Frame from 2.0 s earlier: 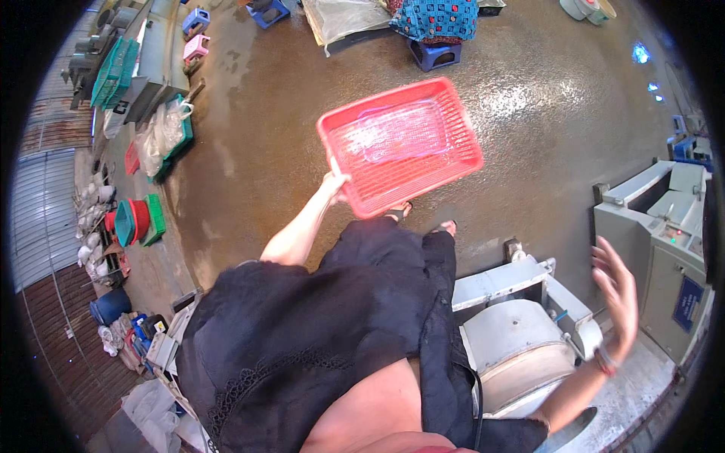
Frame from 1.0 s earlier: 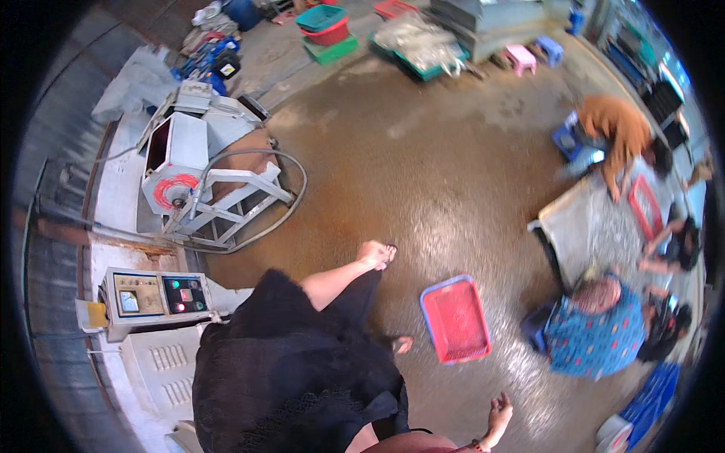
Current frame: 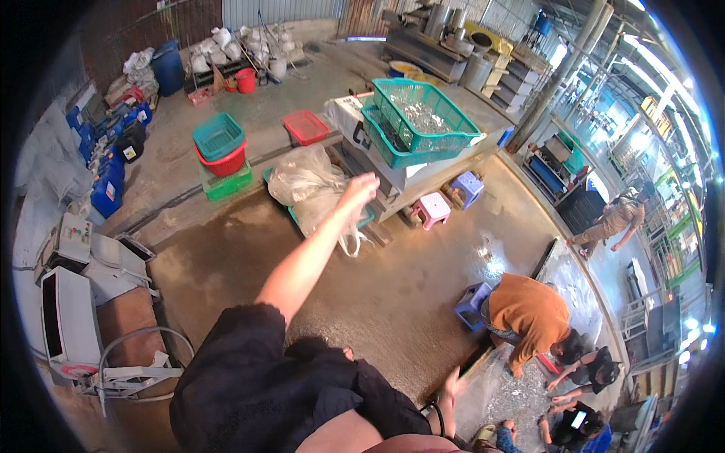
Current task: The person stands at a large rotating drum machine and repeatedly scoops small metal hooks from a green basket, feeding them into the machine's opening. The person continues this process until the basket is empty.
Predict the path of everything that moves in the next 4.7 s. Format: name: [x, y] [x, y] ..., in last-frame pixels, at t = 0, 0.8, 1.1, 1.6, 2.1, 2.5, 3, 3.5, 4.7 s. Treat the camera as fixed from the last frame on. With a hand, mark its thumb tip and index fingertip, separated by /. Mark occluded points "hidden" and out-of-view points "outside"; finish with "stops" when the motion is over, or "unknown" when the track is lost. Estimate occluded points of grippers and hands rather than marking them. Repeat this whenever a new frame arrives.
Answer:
green plastic basket of hooks: [423, 113] [419, 120] [430, 132] [387, 301] outside outside outside outside outside
left hand: [374, 182]/[372, 176] [376, 116]/[374, 120] [384, 118]/[384, 121] [363, 230]/[374, 240] outside outside outside outside outside
right hand: [457, 357]/[466, 357] [439, 135]/[437, 141] [444, 148]/[443, 155] [317, 344]/[319, 344] unknown

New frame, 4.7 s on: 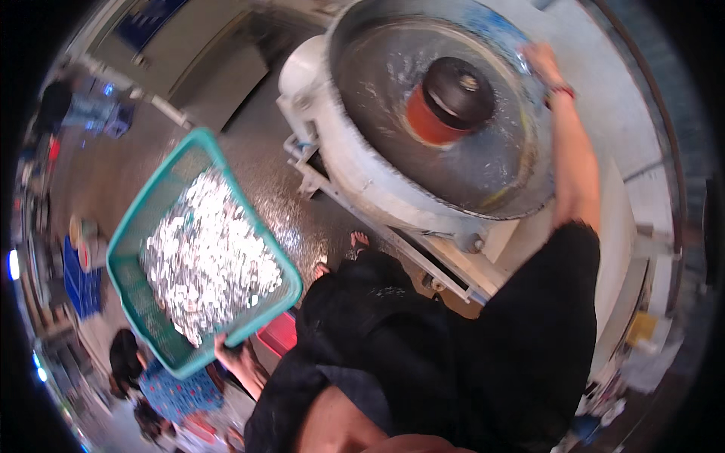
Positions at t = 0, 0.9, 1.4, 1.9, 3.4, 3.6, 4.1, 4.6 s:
green plastic basket of hooks: [204, 254] [185, 266] [200, 270] [212, 248] [214, 260] [217, 258] [228, 243] [229, 242]
handful of metal hooks: hidden [244, 207] [225, 214] [377, 24] hidden hidden hidden hidden
handful of metal hooks: hidden hidden hidden hidden hidden [242, 240] [219, 233] [406, 26]
left hand: [222, 337]/[220, 331] [234, 300]/[235, 296] [238, 314]/[240, 312] [226, 326]/[224, 321] [249, 320]/[246, 317] [247, 322]/[246, 323] [242, 326]/[239, 314] [243, 328]/[240, 315]
right hand: [513, 51]/[516, 57] [261, 206]/[227, 207] [231, 222]/[230, 215] [363, 36]/[355, 28] [236, 251]/[214, 213] [249, 259]/[239, 240] [216, 256]/[215, 232] [389, 12]/[388, 15]

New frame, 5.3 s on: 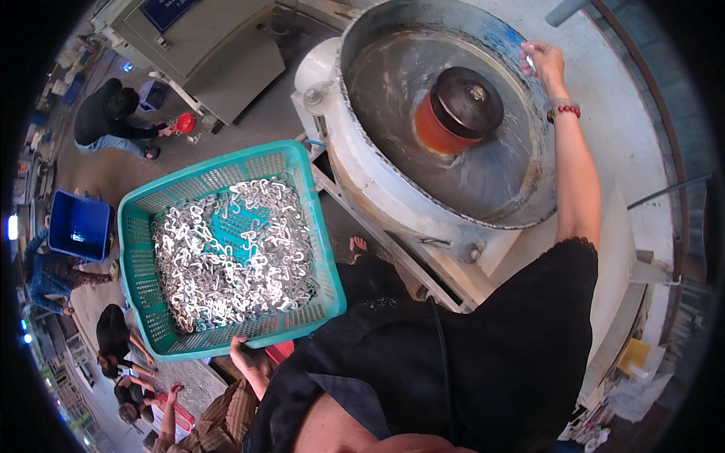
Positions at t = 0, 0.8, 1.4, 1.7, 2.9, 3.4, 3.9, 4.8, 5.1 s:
green plastic basket of hooks: [230, 251] [216, 274] [216, 274] [223, 267] [209, 270] [229, 249] [234, 247] [235, 247] [229, 260]
handful of metal hooks: hidden hidden [233, 263] [235, 254] [241, 237] [249, 231] [428, 31] [546, 122] hidden
left hand: [244, 339]/[241, 325] [246, 334]/[244, 332] [247, 332]/[243, 326] [254, 322]/[251, 316] [242, 320]/[243, 319] [253, 313]/[250, 306] [241, 323]/[239, 312] [240, 334]/[238, 322] [245, 324]/[244, 323]
right hand: [516, 48]/[516, 49] [202, 247]/[196, 204] [230, 272]/[223, 260] [233, 248]/[220, 240] [232, 235]/[233, 232] [235, 229]/[232, 224] [450, 18]/[415, 22] [527, 92]/[533, 98] [553, 97]/[539, 78]

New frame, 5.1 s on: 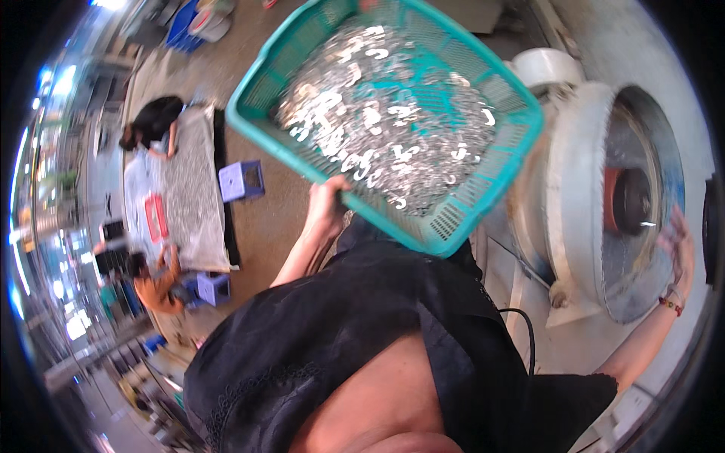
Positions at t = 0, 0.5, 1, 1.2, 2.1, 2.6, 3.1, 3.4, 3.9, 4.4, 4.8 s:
green plastic basket of hooks: [385, 119] [355, 132] [363, 126] [382, 115] [390, 113] [394, 115] [379, 116] [366, 122] [364, 128] [369, 124] [385, 118]
handful of metal hooks: hidden hidden [388, 126] [397, 112] [627, 135] [678, 199] hidden hidden hidden hidden hidden
handful of metal hooks: hidden hidden hidden hidden hidden hidden hidden hidden [355, 108] [400, 104] [468, 59]
left hand: [345, 183]/[341, 182] [338, 190]/[336, 183] [339, 190]/[337, 183] [334, 187]/[330, 184] [332, 185]/[336, 175] [336, 189]/[337, 173] [343, 189]/[339, 186] [344, 189]/[342, 185] [350, 190]/[349, 183] [344, 189]/[344, 188] [329, 178]/[331, 171]
right hand: [674, 236]/[674, 216] [503, 109]/[495, 64] [380, 142]/[382, 125] [392, 123]/[389, 106] [651, 127]/[644, 121] [679, 187]/[676, 186] [690, 179]/[691, 163] [447, 90]/[439, 62] [357, 116]/[353, 100] [390, 100]/[390, 95] [476, 57]/[465, 44]

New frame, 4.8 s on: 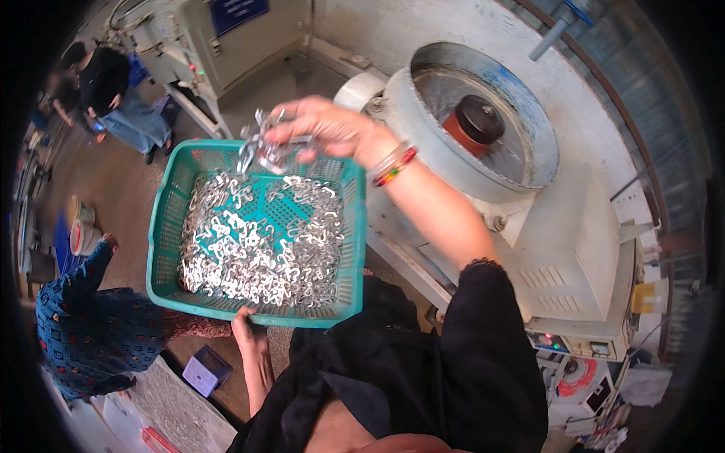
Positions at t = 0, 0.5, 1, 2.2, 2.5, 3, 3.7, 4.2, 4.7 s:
green plastic basket of hooks: [258, 234] [256, 234] [259, 231] [251, 252] [253, 250] [242, 243] [266, 231] [262, 236] [273, 231]
handful of metal hooks: [270, 142] [462, 68] [500, 73] hidden hidden hidden hidden hidden hidden
handful of metal hooks: hidden hidden hidden hidden hidden [272, 226] [317, 114] [438, 80] [521, 111]
left hand: [251, 310]/[249, 304] [248, 311]/[247, 299] [256, 315]/[253, 305] [268, 314]/[267, 313] [274, 309]/[268, 305] [277, 301]/[274, 297] [268, 306]/[266, 308] [258, 317]/[255, 316] [258, 311]/[257, 309]
right hand: [272, 136]/[263, 133] [469, 56]/[463, 57] [498, 65]/[500, 62] [275, 216]/[262, 187] [246, 262]/[238, 220] [266, 229]/[266, 223] [322, 103]/[311, 101] [441, 67]/[436, 67] [511, 98]/[515, 105]

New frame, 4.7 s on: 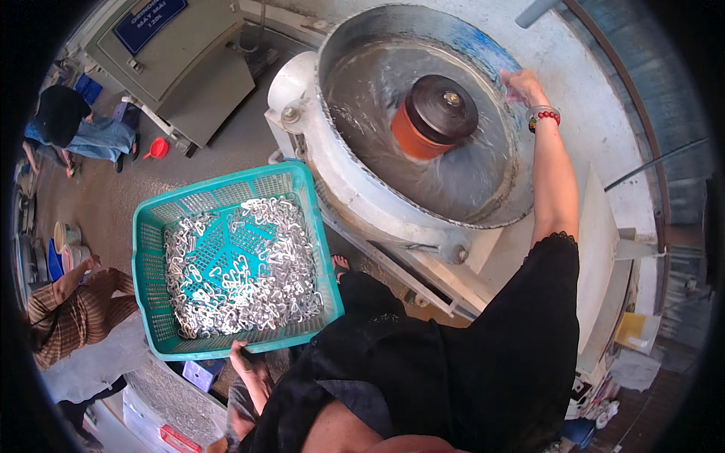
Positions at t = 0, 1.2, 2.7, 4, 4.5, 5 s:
green plastic basket of hooks: [238, 262] [220, 289] [228, 268] [209, 303] [209, 306] [218, 278]
handful of metal hooks: hidden [203, 294] [463, 37] hidden hidden hidden
handful of metal hooks: hidden hidden hidden [247, 314] [223, 288] [234, 235]
left hand: [241, 342]/[241, 338] [257, 341]/[254, 334] [246, 342]/[241, 336] [246, 344]/[241, 337] [239, 348]/[236, 345] [235, 345]/[232, 336]
right hand: [497, 71]/[503, 79] [213, 299]/[200, 294] [458, 32]/[461, 34] [255, 316]/[237, 313] [224, 290]/[218, 283] [235, 244]/[223, 217]

